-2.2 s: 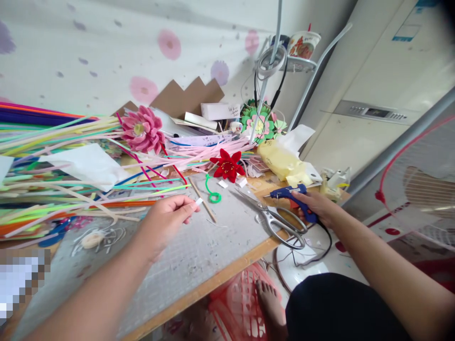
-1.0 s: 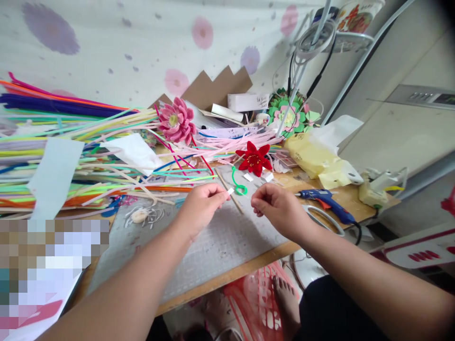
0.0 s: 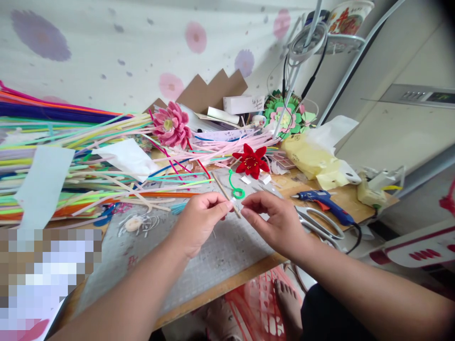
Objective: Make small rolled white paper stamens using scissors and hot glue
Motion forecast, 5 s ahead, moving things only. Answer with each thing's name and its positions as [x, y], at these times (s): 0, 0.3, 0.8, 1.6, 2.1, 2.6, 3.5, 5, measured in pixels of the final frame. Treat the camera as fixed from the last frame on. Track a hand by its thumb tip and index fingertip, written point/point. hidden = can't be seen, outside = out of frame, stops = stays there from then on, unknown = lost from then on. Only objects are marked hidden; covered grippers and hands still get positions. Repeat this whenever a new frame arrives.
small white paper piece: [232, 202] [236, 207] [240, 218] [243, 220] [243, 220] [237, 214] [236, 204] [242, 212]
short white string: hidden [240, 200] [242, 212] [246, 233] [241, 233] [254, 210] [249, 210] [245, 213]
left hand: [233, 204]/[231, 213] [237, 209]/[233, 219] [240, 220]/[234, 231] [241, 222]/[234, 232] [241, 221]/[231, 232] [238, 213]/[235, 222] [239, 206]/[238, 215] [240, 210]/[241, 221]
right hand: [242, 211]/[242, 210] [246, 203]/[244, 204] [241, 212]/[244, 217] [247, 212]/[246, 219] [245, 211]/[248, 217] [258, 197]/[252, 195] [255, 206]/[251, 194] [249, 212]/[253, 215]

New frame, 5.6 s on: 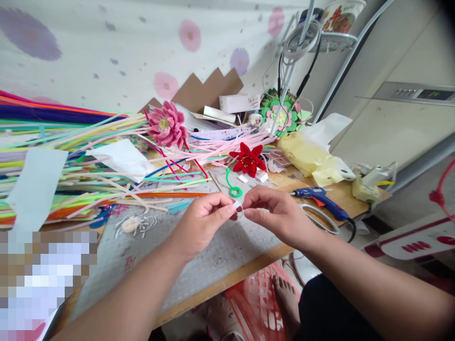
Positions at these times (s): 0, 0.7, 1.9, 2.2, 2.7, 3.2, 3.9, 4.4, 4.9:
small white paper piece: [237, 205] [238, 210] [239, 213] [233, 213] [229, 210] [236, 208] [231, 210] [238, 211] [239, 215]
short white string: [240, 213] [243, 216] hidden hidden hidden [238, 216] [241, 226] [242, 224] hidden
left hand: [237, 207]/[237, 218] [239, 211]/[240, 222] [237, 215]/[239, 226] [242, 217]/[240, 220] [241, 215]/[238, 225] [237, 209]/[238, 222] [237, 213]/[242, 224] [234, 215]/[235, 230] [235, 213]/[239, 222]
right hand: [243, 212]/[245, 213] [244, 209]/[244, 212] [238, 216]/[245, 214] [239, 211]/[244, 212] [236, 206]/[243, 212] [243, 197]/[243, 213] [236, 209]/[241, 211] [243, 211]/[240, 214] [241, 212]/[242, 213]

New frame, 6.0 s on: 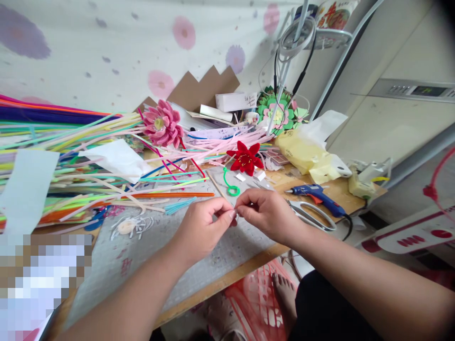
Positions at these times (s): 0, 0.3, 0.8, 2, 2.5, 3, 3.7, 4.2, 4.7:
blue hot glue gun: [316, 193] [316, 193] [316, 193] [312, 199] [313, 199] [313, 199] [338, 172] [291, 229] [286, 229]
small white paper piece: [235, 210] [235, 211] [234, 208] [222, 193] [222, 194] [226, 197] [227, 202] [228, 201] [231, 204]
short white string: hidden hidden [236, 223] hidden hidden hidden [230, 211] hidden hidden
left hand: [232, 212]/[233, 224] [232, 210]/[234, 222] [233, 208]/[233, 218] [221, 195]/[221, 204] [221, 195]/[220, 203] [225, 197]/[225, 206] [227, 202]/[224, 210] [226, 202]/[226, 210] [228, 204]/[231, 207]
right hand: [240, 209]/[237, 215] [237, 208]/[237, 213] [245, 198]/[242, 204] [321, 192]/[330, 199] [265, 272]/[265, 277] [322, 205]/[317, 205] [328, 198]/[319, 190] [272, 244]/[267, 241] [273, 241]/[272, 244]

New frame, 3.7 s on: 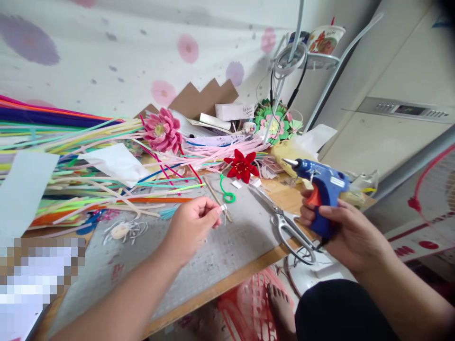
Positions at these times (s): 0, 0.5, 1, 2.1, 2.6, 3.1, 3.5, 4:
blue hot glue gun: [325, 183] [283, 237] [278, 237] [280, 238] [280, 238] [308, 207] [270, 207] [265, 205]
small white paper piece: [223, 208] [223, 208] [226, 210] [227, 212] [227, 212] [229, 214] [242, 232] [239, 231]
left hand: [222, 208]/[219, 217] [221, 209]/[221, 217] [223, 211]/[226, 213] [223, 213]/[227, 216] [224, 213]/[227, 216] [227, 214]/[226, 221] [238, 230]/[237, 237] [235, 230]/[237, 238]
right hand: [317, 207]/[309, 199] [264, 251]/[259, 248] [265, 248]/[264, 251] [269, 249]/[282, 257] [269, 250]/[284, 258] [285, 222]/[276, 211] [247, 229]/[244, 210] [240, 228]/[242, 214]

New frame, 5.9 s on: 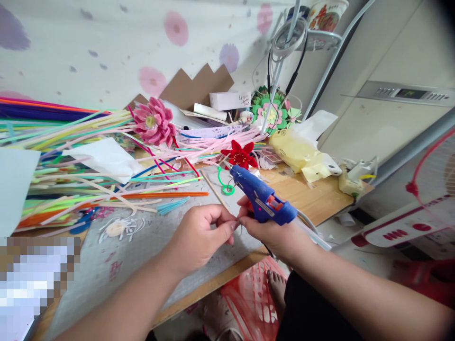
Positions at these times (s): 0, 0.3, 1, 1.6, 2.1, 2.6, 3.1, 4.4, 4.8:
blue hot glue gun: [261, 196] [262, 196] [265, 194] [281, 228] [280, 226] [281, 225] [281, 225] [308, 187] [308, 187]
small white paper piece: [237, 223] [237, 220] [237, 220] [217, 199] [221, 200] [223, 199] [223, 199] [238, 217] [238, 219]
left hand: [235, 222]/[235, 235] [236, 221]/[235, 232] [235, 219]/[235, 229] [214, 201]/[215, 211] [215, 204]/[222, 206] [217, 204]/[224, 203] [217, 204]/[224, 204] [234, 217]/[233, 228] [233, 218]/[234, 228]
right hand: [240, 218]/[241, 205] [240, 215]/[241, 203] [238, 217]/[240, 203] [260, 241]/[254, 236] [259, 238]/[257, 238] unknown

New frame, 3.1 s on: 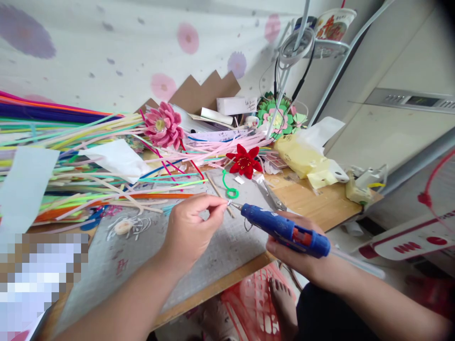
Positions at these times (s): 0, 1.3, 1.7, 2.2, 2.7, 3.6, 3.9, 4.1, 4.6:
blue hot glue gun: [287, 230] [314, 193] stops
large silver scissors: [268, 191] [268, 191] [268, 191] [268, 191] [268, 191] [283, 212] [290, 217] [266, 238] [254, 242]
small white paper piece: [229, 202] [243, 221] [243, 223] [243, 224] [243, 227] [222, 202] [214, 197] stops
left hand: [222, 207]/[229, 207] [239, 220]/[238, 231] [238, 222]/[238, 232] [240, 222]/[240, 233] [240, 227]/[244, 237] [225, 202]/[224, 207] [218, 195]/[217, 201] [215, 193]/[212, 200] [214, 196]/[211, 202]
right hand: [267, 244]/[274, 248] [253, 221]/[249, 222] [242, 227]/[245, 227] [242, 227]/[247, 227] [240, 234]/[249, 226] [295, 224]/[289, 208] [300, 231]/[285, 231] [286, 269]/[265, 244] [267, 272]/[252, 247]

